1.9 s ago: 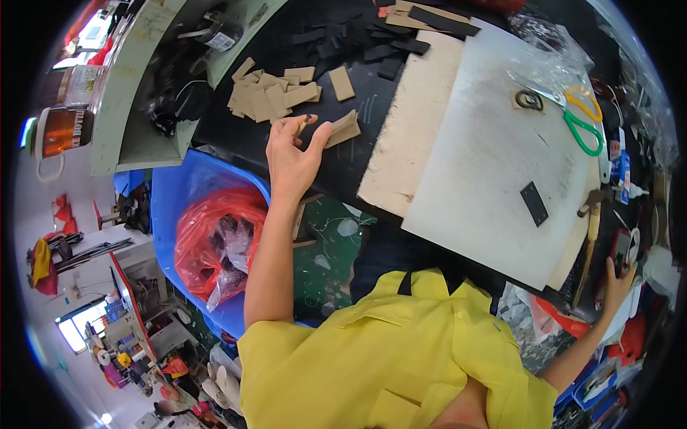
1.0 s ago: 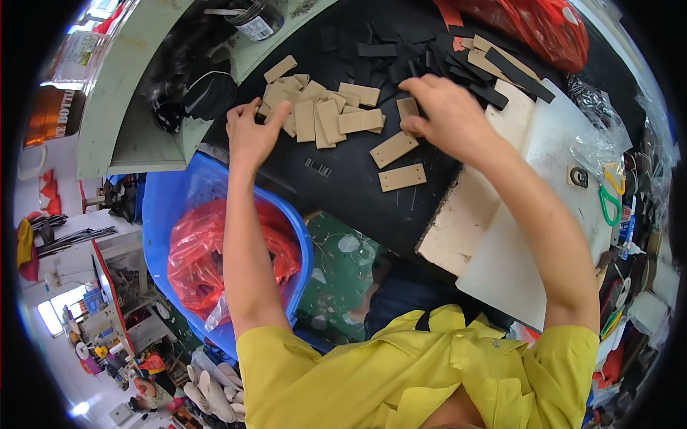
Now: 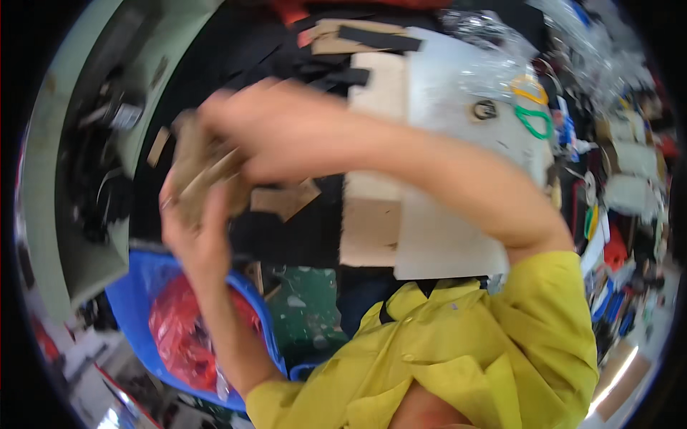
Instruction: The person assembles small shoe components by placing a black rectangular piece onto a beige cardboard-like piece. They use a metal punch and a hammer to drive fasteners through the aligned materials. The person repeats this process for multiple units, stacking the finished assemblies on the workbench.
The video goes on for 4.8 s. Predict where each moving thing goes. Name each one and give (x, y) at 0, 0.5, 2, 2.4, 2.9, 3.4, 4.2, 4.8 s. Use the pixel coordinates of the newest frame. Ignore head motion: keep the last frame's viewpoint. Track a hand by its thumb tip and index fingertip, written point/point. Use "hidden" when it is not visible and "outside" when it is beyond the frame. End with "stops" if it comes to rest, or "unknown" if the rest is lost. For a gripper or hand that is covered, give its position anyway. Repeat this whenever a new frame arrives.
metal hole punch: hidden hidden (286, 227) (352, 222) (403, 220) (444, 268) (446, 282) (450, 278)
bunch of beige strips: (209, 169) (441, 132) stops
beige rectangular strip: hidden hidden (486, 242) (483, 248) (491, 257) (475, 248) stops
beige strip with punched holes: (277, 201) (277, 201) (267, 196) (304, 199) stops
left hand: (217, 183)/(190, 157) (286, 104)/(255, 88) (308, 211)/(293, 199) (376, 204)/(371, 188) (414, 222)/(414, 203) (448, 257)/(459, 234) (448, 264)/(458, 251) (445, 266)/(458, 252)
right hand: (258, 165)/(233, 134) (490, 119)/(474, 57) (496, 246)/(498, 244) (496, 251)/(504, 242) (500, 271)/(500, 268) (490, 241)/(486, 237) (487, 258)/(497, 248) (491, 257)/(491, 248)

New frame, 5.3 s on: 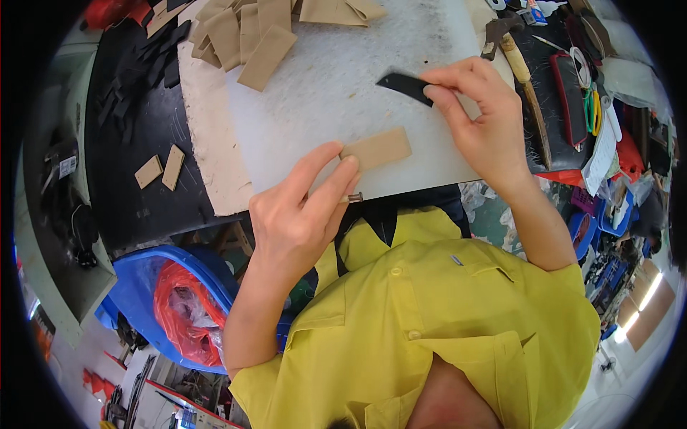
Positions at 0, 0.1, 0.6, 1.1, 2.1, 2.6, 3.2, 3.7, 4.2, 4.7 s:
black rectangular template with holes: (408, 87) (417, 86) (375, 150) (372, 152) (377, 150) (376, 150) (373, 149) (372, 150) (383, 153) (389, 151)
metal hole punch: (350, 198) (350, 195) (348, 199) (346, 205) (340, 205) (342, 203) (342, 198) (246, 134) (343, 112) (351, 126)
left hand: (339, 179)/(346, 164) (341, 180)/(351, 163) (349, 180)/(348, 161) (348, 183)/(350, 164) (341, 178)/(351, 161) (341, 180)/(349, 161) (336, 181)/(348, 160) (217, 128)/(247, 89) (368, 115)/(364, 110) (373, 132)/(372, 129)
right hand: (434, 88)/(431, 72) (437, 90)/(432, 78) (397, 143)/(400, 138) (393, 141)/(399, 137) (419, 152)/(404, 94) (415, 156)/(409, 129) (419, 153)/(415, 144) (423, 153)/(416, 146) (412, 157)/(414, 147) (406, 156)/(416, 143)

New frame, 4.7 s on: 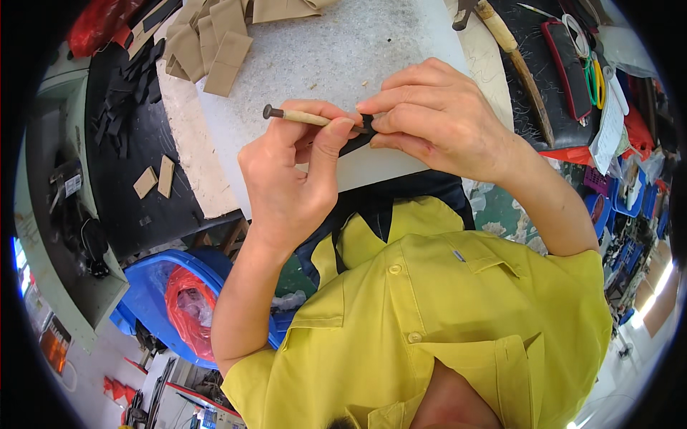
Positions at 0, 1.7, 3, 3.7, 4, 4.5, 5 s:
black rectangular template with holes: (355, 139) hidden hidden hidden (332, 145) (339, 139) (340, 138)
hammer with wooden handle: (506, 43) (491, 100) hidden (444, 121) (446, 127) stops
metal hole punch: (315, 119) (374, 106) (369, 88) (326, 106) (230, 153) (308, 188) (308, 183)
left hand: (337, 121)/(338, 118) (375, 125)/(362, 128) (372, 107)/(353, 120) (337, 112)/(329, 108) (244, 145)/(250, 128) (319, 166)/(315, 150) (318, 166)/(316, 155)
right hand: (381, 143)/(389, 128) (485, 118)/(523, 106) (576, 66)/(587, 54) (460, 140)/(476, 124) (465, 141)/(477, 125) (468, 137)/(476, 123) (468, 136)/(475, 121)

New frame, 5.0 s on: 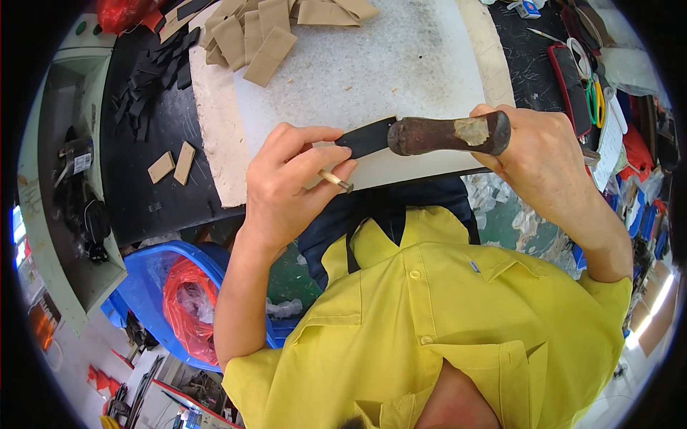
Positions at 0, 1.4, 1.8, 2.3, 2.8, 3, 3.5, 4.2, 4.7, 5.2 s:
black rectangular template with holes: (367, 138) (349, 150) (349, 150) (349, 150) (349, 150) (349, 150) (349, 150) (349, 150) (362, 141) (415, 20)
hammer with wooden handle: (459, 137) (429, 141) (429, 127) (468, 68) (419, 132) (422, 133) (421, 130) (555, 66) (519, 78) (519, 78)
metal hole punch: (333, 178) (308, 135) (338, 147) (350, 125) (288, 134) (295, 124) (321, 125) (366, 121) (250, 137) (171, 177)
beige rectangular strip: hidden hidden hidden hidden hidden hidden hidden (392, 137) (280, 127) (197, 129)
left hand: (343, 164)/(344, 152) (328, 141)/(321, 142) (349, 147)/(336, 156) (361, 139)/(343, 147) (314, 132)/(307, 129) (317, 125)/(314, 122) (340, 131)/(326, 135) (364, 136)/(350, 135) (282, 137)/(296, 121) (204, 154)/(199, 151)
right hand: (481, 144)/(488, 130) (463, 141)/(456, 127) (461, 132)/(463, 116) (474, 105)/(496, 87) (450, 137)/(453, 127) (454, 141)/(458, 131) (452, 137)/(462, 124) (543, 75)/(556, 66) (376, 133)/(379, 122) (381, 17)/(384, 3)

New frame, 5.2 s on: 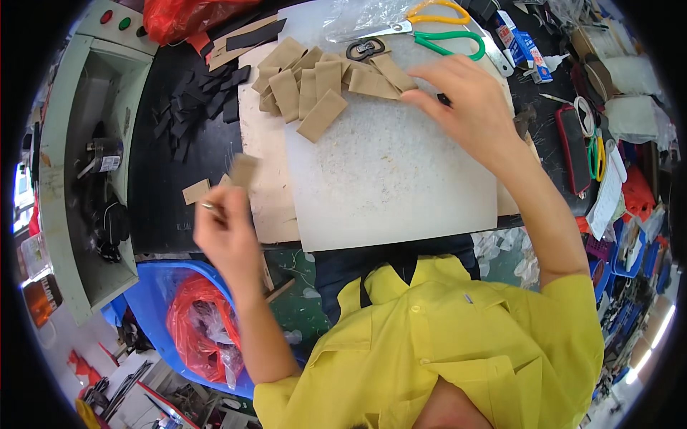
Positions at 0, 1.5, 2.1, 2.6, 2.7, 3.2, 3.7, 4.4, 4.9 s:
black rectangular template with holes: (443, 100) (457, 102) (457, 102) (457, 102) (457, 102) (457, 102) (460, 100) (403, 199) (400, 199)
metal hole punch: (213, 209) (344, 227) (355, 226) (361, 234) (361, 232) (367, 233) (368, 232) (368, 232) (374, 229)
beige rectangular strip: (243, 171) (204, 170) stops
beige rectangular strip: (322, 116) (386, 197) (357, 217) hidden hidden hidden hidden hidden hidden
beige rectangular strip: (394, 73) (442, 188) (400, 200) (400, 199) (400, 197) (401, 198) (403, 198) (383, 194) hidden
left hand: (246, 193)/(241, 190) (355, 220)/(354, 193) (375, 221)/(366, 193) (367, 222)/(382, 206) (365, 221)/(380, 204) (366, 219)/(379, 208) (366, 217)/(378, 208) (367, 218)/(380, 198) (372, 218)/(387, 204)
right hand: (415, 93)/(419, 79) (461, 185)/(466, 172) (418, 190)/(419, 187) (426, 211)/(432, 200) (428, 208)/(432, 199) (434, 211)/(431, 205) (479, 104)/(474, 88) (417, 191)/(418, 186) (418, 192)/(422, 186)

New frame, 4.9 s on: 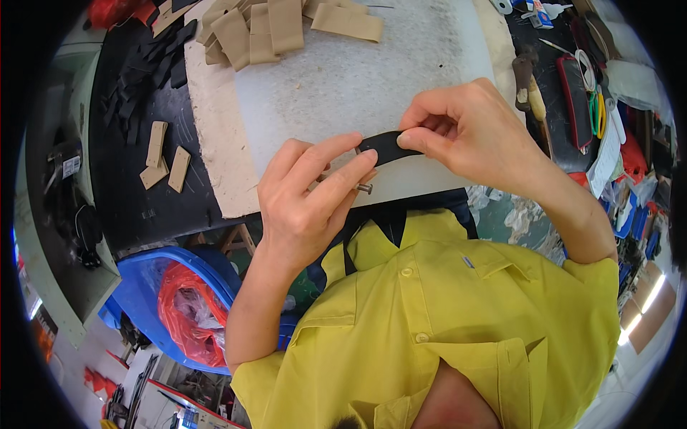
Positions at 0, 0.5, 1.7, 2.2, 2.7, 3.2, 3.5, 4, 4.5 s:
black rectangular template with holes: (388, 147) (386, 144) (383, 144) (388, 147) (398, 144) (405, 136) stops
hammer with wooden handle: (535, 99) (535, 99) (535, 99) (535, 99) (535, 99) (537, 92) (568, 119) (513, 130) (490, 139)
metal hole punch: (357, 187) (354, 185) (227, 148) (361, 112) (370, 119) (398, 126) (421, 119) (420, 117) (358, 112)
left hand: (354, 173)/(372, 154) (349, 172)/(365, 156) (188, 123)/(224, 103) (376, 111)/(373, 100) (390, 125)/(380, 121) (415, 135)/(401, 142) (419, 133)/(405, 142) (421, 134)/(407, 138) (385, 112)/(377, 110)
right hand: (410, 138)/(414, 131) (410, 128)/(422, 112) (426, 150)/(424, 146) (424, 151)/(426, 146) (424, 150)/(432, 141) (532, 102)/(542, 93) (559, 139)/(578, 124) (515, 143)/(543, 140) (499, 157)/(518, 148)

